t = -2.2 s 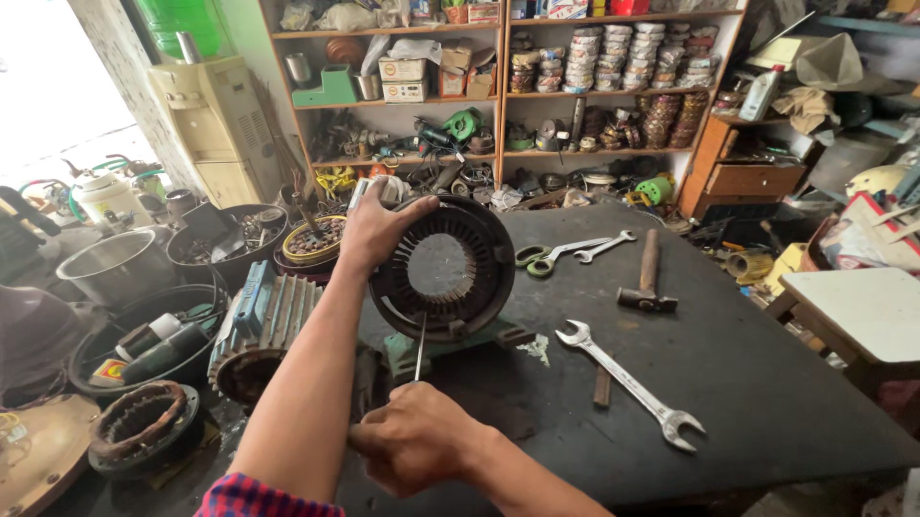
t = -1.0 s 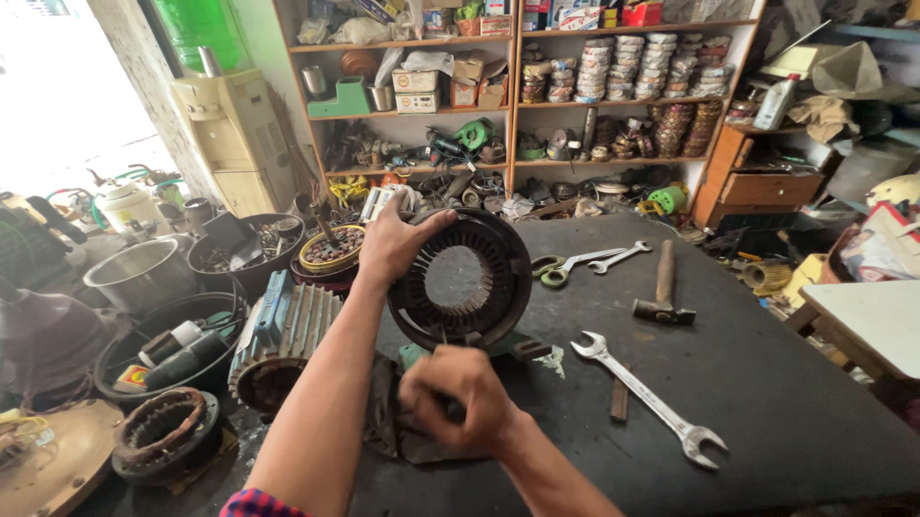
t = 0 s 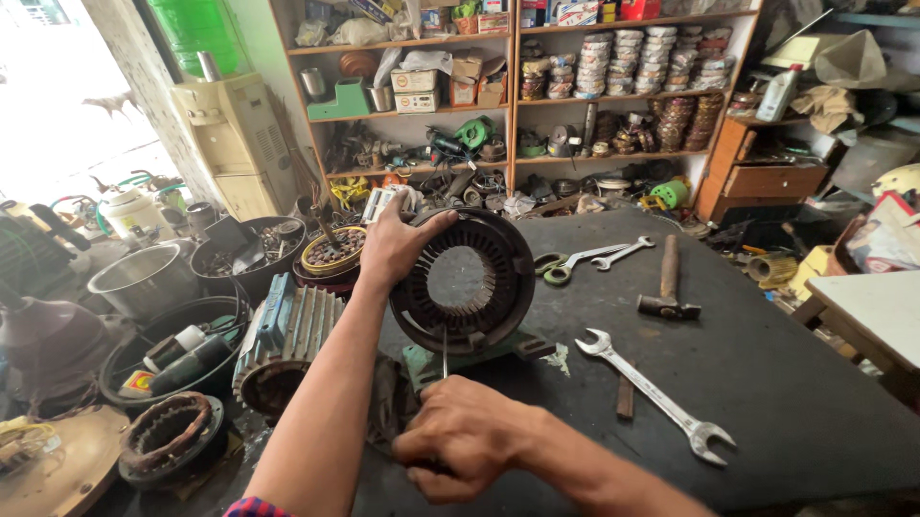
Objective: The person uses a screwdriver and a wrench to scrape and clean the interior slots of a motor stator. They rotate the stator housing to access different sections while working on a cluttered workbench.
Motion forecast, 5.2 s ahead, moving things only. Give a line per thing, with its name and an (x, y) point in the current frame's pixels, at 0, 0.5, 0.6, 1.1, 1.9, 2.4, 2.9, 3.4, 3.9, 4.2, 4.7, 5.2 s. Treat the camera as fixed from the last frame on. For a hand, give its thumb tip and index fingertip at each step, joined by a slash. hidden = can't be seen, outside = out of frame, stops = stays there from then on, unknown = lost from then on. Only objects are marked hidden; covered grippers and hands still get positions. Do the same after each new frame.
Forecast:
green-handled screwdriver: (444, 373) (450, 373) (449, 370) (447, 384) (481, 343) (447, 357) (454, 359) (502, 299) (439, 383) (433, 374) (472, 368) (482, 340)
right hand: (429, 475)/(441, 456) (448, 491)/(453, 468) (448, 482)/(450, 466) (432, 472)/(417, 462) (488, 347)/(470, 360) (435, 451)/(435, 443) (463, 432)/(468, 425) (569, 245)/(535, 281) (434, 397)/(437, 398) (417, 464)/(422, 450) (496, 401)/(486, 402) (494, 312)/(480, 330)

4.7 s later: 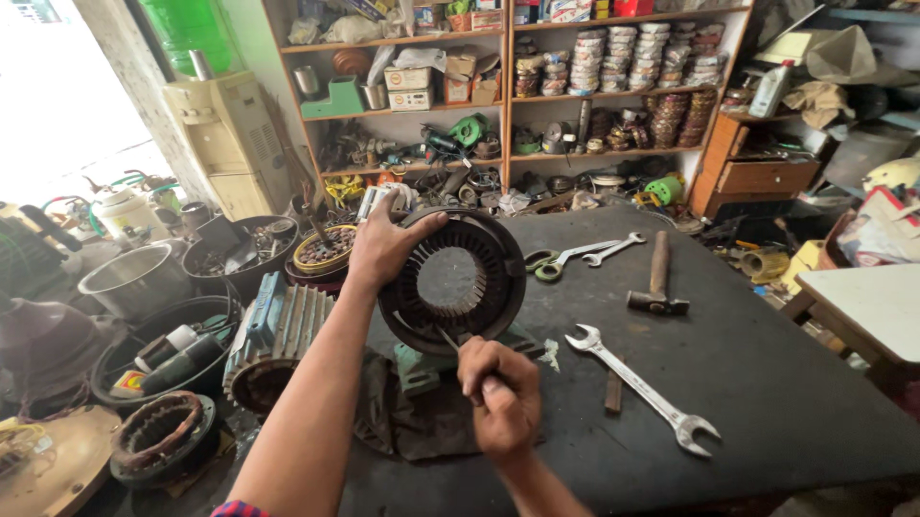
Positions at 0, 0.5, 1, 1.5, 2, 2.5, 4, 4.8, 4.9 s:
green-handled screwdriver: (463, 355) (473, 328) (447, 382) (473, 409) (447, 394) (451, 399) (443, 359) (455, 373) (453, 368)
left hand: (447, 220)/(393, 188) (449, 227)/(392, 192) (451, 234)/(395, 192) (462, 254)/(400, 200) (455, 239)/(396, 193) (452, 238)/(397, 194) (445, 220)/(394, 188) (446, 228)/(392, 192) (446, 232)/(392, 194)
right hand: (487, 386)/(477, 388) (484, 299)/(470, 318) (445, 439)/(445, 443) (478, 496)/(478, 494) (452, 479)/(451, 472) (458, 504)/(464, 484) (437, 407)/(440, 412) (480, 412)/(473, 421) (475, 390)/(464, 401)

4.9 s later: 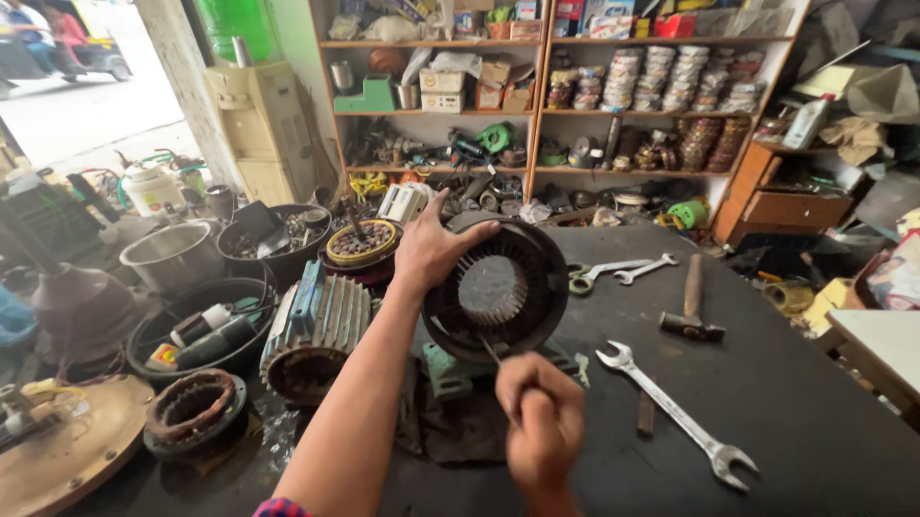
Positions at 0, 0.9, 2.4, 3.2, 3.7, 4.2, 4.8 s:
green motor stator housing: (494, 289) (510, 316) (505, 310) (508, 308) (530, 290) (591, 277) (603, 279)
green-handled screwdriver: (503, 369) (503, 445) (499, 381) (627, 449) (637, 444) (629, 440) (721, 421)
left hand: (496, 233)/(440, 192) (520, 282)/(459, 211) (516, 280)/(456, 210) (468, 295)/(427, 245) (492, 260)/(441, 225) (601, 242)/(536, 181) (630, 246)/(567, 181)
right hand: (525, 392)/(513, 403) (495, 511)/(497, 510) (498, 412)/(491, 414) (640, 506)/(627, 507) (612, 498)/(611, 496) (609, 494)/(596, 494) (803, 474)/(770, 464)

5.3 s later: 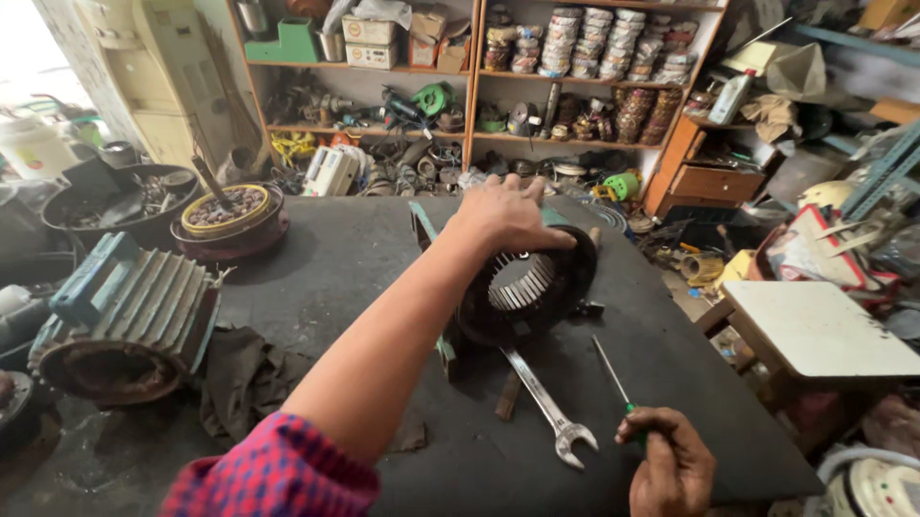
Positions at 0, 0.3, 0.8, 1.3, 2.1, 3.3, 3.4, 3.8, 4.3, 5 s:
green motor stator housing: (517, 273) (525, 272) (516, 270) (499, 266) (457, 302) (427, 278) (424, 277) (407, 273) (386, 266) (384, 262)
green-handled screwdriver: (627, 404) (636, 395) (624, 396) (633, 380) (600, 371) stops
large open-ended wrench: (542, 399) (542, 399) (542, 399) (539, 392) (542, 401) (544, 427) (532, 408) (550, 385) (523, 366) hidden
left hand: (570, 250)/(540, 174) (469, 230)/(392, 146) (488, 304)/(404, 226) (481, 312)/(380, 229) (460, 318)/(379, 193) (416, 264)/(340, 181) (410, 262)/(333, 186) (384, 265)/(302, 208) (345, 261)/(302, 224) (344, 253)/(292, 219)
right hand: (654, 431)/(631, 419) (640, 428)/(617, 414) (600, 420)/(589, 403) (568, 414)/(569, 389) (546, 430)/(545, 396) (547, 482)/(561, 434) (530, 473)/(548, 416) (554, 436)/(564, 385) (538, 399)/(539, 362) (459, 232)/(430, 234)

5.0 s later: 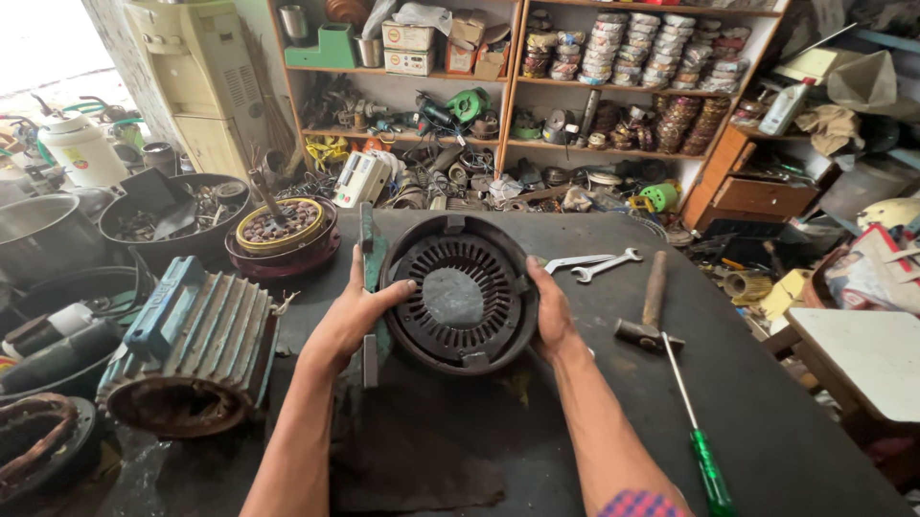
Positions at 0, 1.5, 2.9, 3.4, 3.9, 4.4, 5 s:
green-handled screwdriver: (694, 425) (692, 410) (565, 333) (571, 331) (573, 336) (572, 345) (569, 350)
left hand: (413, 284)/(353, 243) (375, 280)/(386, 249) (373, 276)/(386, 252) (374, 276)/(387, 251) (373, 278)/(386, 253) (372, 279)/(382, 254) (361, 258)/(343, 222)
right hand: (531, 261)/(497, 262) (684, 432)/(690, 381) (575, 351)/(568, 329) (582, 343)/(571, 323) (580, 342)/(564, 334) (584, 360)/(583, 335) (567, 358)/(567, 341)

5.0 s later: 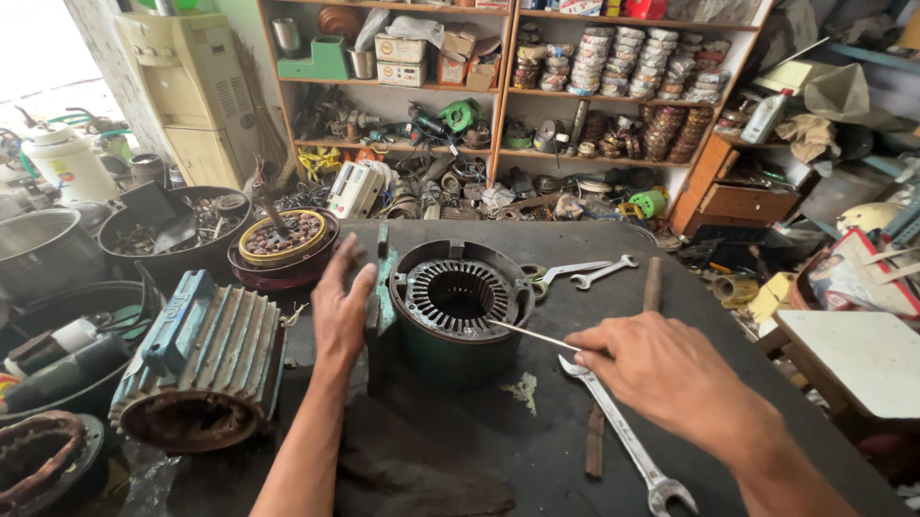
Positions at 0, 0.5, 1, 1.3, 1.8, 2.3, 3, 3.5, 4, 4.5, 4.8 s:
green-handled screwdriver: (581, 349) (580, 340) (587, 326) (598, 343) (596, 346) (590, 343) (587, 350) (586, 347) (586, 351) (584, 350) (543, 334)
large open-ended wrench: (624, 432) (624, 432) (624, 432) (626, 432) (780, 454) (676, 417) (701, 418) (695, 420) (680, 413) (688, 417) (630, 423)
left hand: (372, 264)/(352, 229) (618, 373)/(563, 258) (605, 332)/(620, 267) (621, 349)/(618, 340) (614, 352)/(630, 340) (613, 348)/(627, 340) (608, 356)/(609, 353) (606, 353)/(611, 350) (605, 360)/(606, 356) (604, 358)/(605, 355) (578, 337)/(577, 334)
right hand: (578, 357)/(577, 341) (594, 304)/(592, 285) (611, 399)/(632, 354) (634, 470)/(637, 412) (690, 473)/(679, 451) (658, 467)/(642, 467) (674, 463)/(656, 462) (672, 458)/(652, 457) (663, 451)/(642, 453) (671, 451)/(647, 453) (626, 451)/(613, 461)

